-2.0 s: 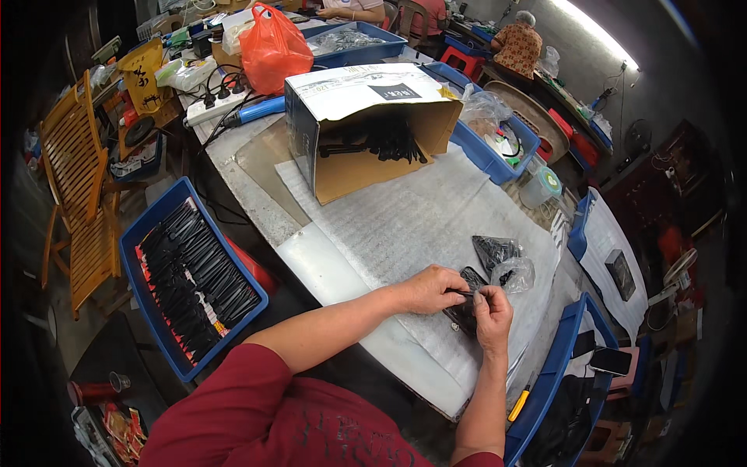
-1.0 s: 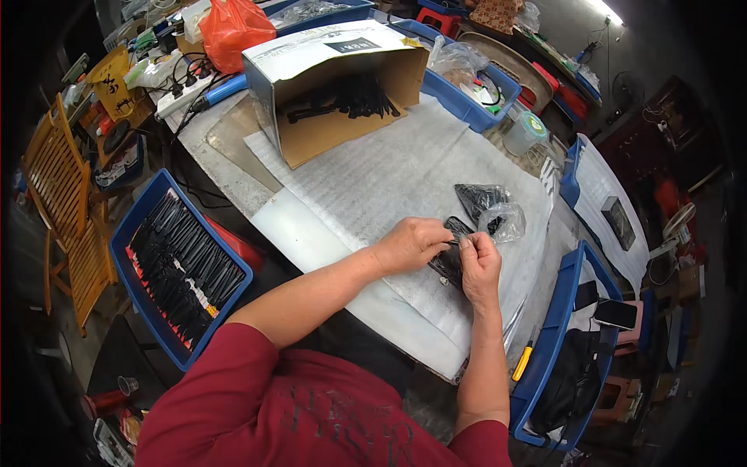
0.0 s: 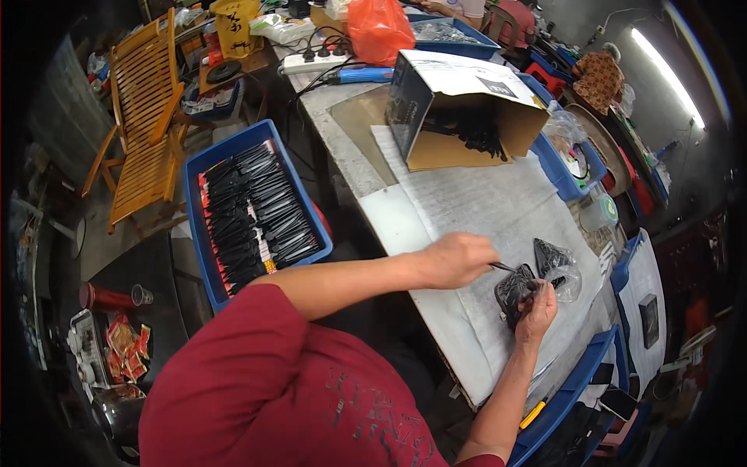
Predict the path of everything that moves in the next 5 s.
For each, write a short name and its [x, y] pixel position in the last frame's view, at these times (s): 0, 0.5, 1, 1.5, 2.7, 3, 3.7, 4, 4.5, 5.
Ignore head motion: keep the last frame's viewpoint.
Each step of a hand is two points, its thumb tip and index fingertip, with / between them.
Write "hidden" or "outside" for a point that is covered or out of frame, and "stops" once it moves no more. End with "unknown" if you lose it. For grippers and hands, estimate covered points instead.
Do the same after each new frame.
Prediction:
black plastic glasses arm: [498, 265] [290, 176] [231, 197] [232, 211] hidden hidden hidden hidden hidden hidden
left hand: [487, 268]/[493, 260] [281, 187]/[285, 177] [228, 205]/[227, 196] [230, 217]/[229, 210] [219, 184]/[212, 183] [218, 193]/[213, 193] [224, 175]/[211, 164] [369, 174]/[376, 151] [434, 135]/[437, 128] [445, 155]/[440, 145]
right hand: [547, 281]/[532, 281] [553, 285]/[544, 284] [554, 286]/[545, 285] [552, 286]/[544, 286] [552, 287]/[544, 287] [552, 287]/[543, 287] [543, 290]/[538, 288] [538, 287]/[531, 287] [529, 286]/[522, 290] [527, 285]/[520, 290]

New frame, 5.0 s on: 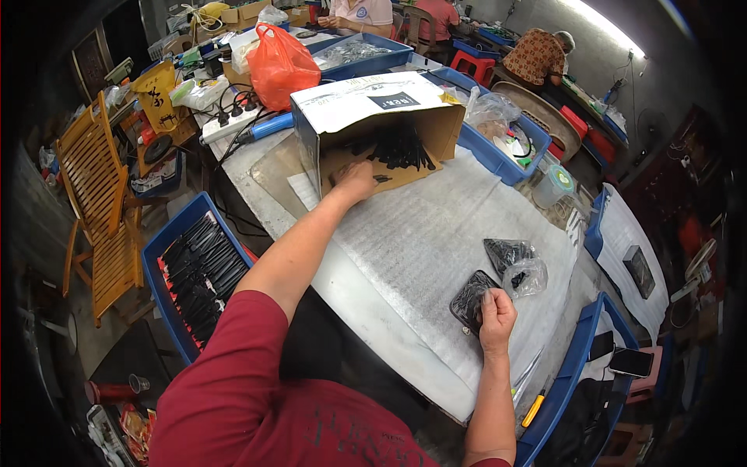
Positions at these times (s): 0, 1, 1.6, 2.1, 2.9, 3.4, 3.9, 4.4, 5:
black plastic glasses arm: hidden [468, 255] [465, 263] [474, 266] [474, 263] [472, 262] [478, 272] [474, 288] [471, 291]
left hand: [374, 181]/[367, 172] [467, 261]/[471, 259] [464, 267]/[467, 263] [475, 272]/[477, 264] [476, 271]/[478, 263] [475, 271]/[478, 262] [477, 279]/[481, 271] [468, 292]/[473, 286] [464, 294]/[470, 287]
right hand: [486, 292]/[481, 298] [500, 290]/[498, 290] [482, 312]/[485, 310] [487, 312]/[488, 310] [496, 298]/[497, 295] [499, 298]/[499, 289] [501, 298]/[501, 289] [492, 298]/[498, 286] [485, 298]/[490, 285]

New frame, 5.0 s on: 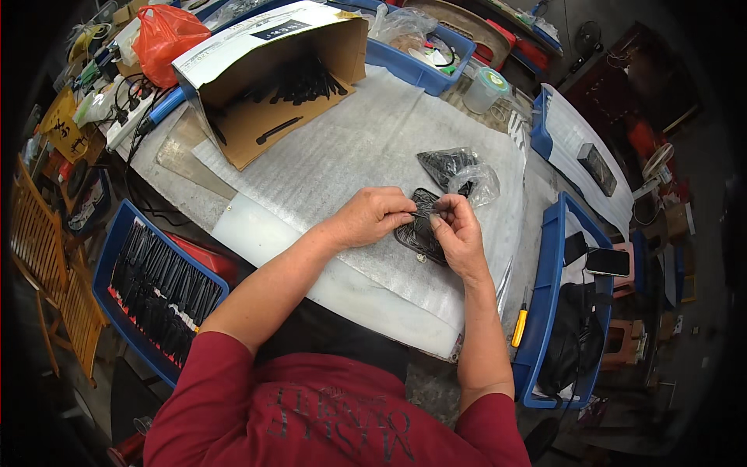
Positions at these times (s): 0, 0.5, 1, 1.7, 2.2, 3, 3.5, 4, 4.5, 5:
black plastic glasses arm: [417, 214] [417, 217] [417, 219] [411, 200] [424, 195] [425, 195] [412, 201] [413, 205] [414, 208] [417, 214]
left hand: [409, 219]/[414, 211] [409, 221]/[412, 212] [408, 223]/[411, 216] [406, 204]/[409, 197] [419, 204]/[422, 197] [422, 204]/[426, 196] [412, 206]/[415, 199] [409, 211]/[411, 203] [408, 214]/[409, 206] [408, 220]/[411, 212]
right hand: [435, 219]/[437, 203] [433, 220]/[436, 205] [430, 222]/[432, 204] [474, 191]/[474, 185] [473, 189]/[473, 187] [477, 190]/[474, 187] [438, 204]/[438, 199] [443, 208]/[440, 199] [437, 212]/[433, 204] [429, 217]/[428, 203]

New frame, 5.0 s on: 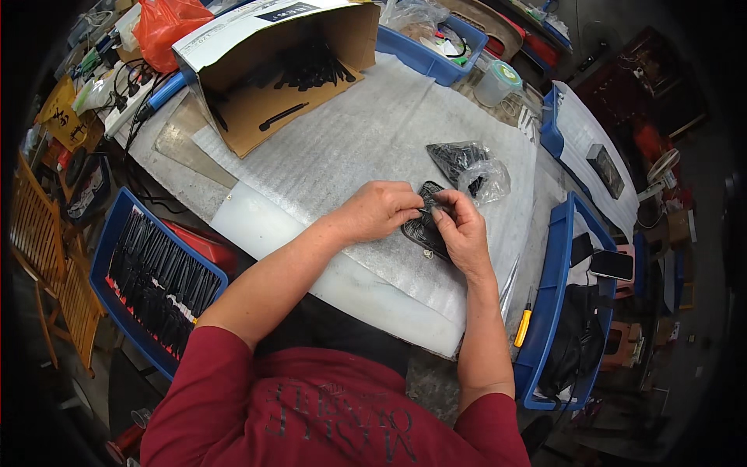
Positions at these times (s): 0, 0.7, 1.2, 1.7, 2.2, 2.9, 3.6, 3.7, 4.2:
right hand: [437, 211]/[437, 197] [436, 208]/[439, 190] [437, 208]/[440, 192] [433, 210]/[438, 191] [435, 209]/[439, 191] [432, 210]/[434, 210] [438, 206]/[435, 217] [439, 205]/[436, 215] [446, 203]/[446, 211]

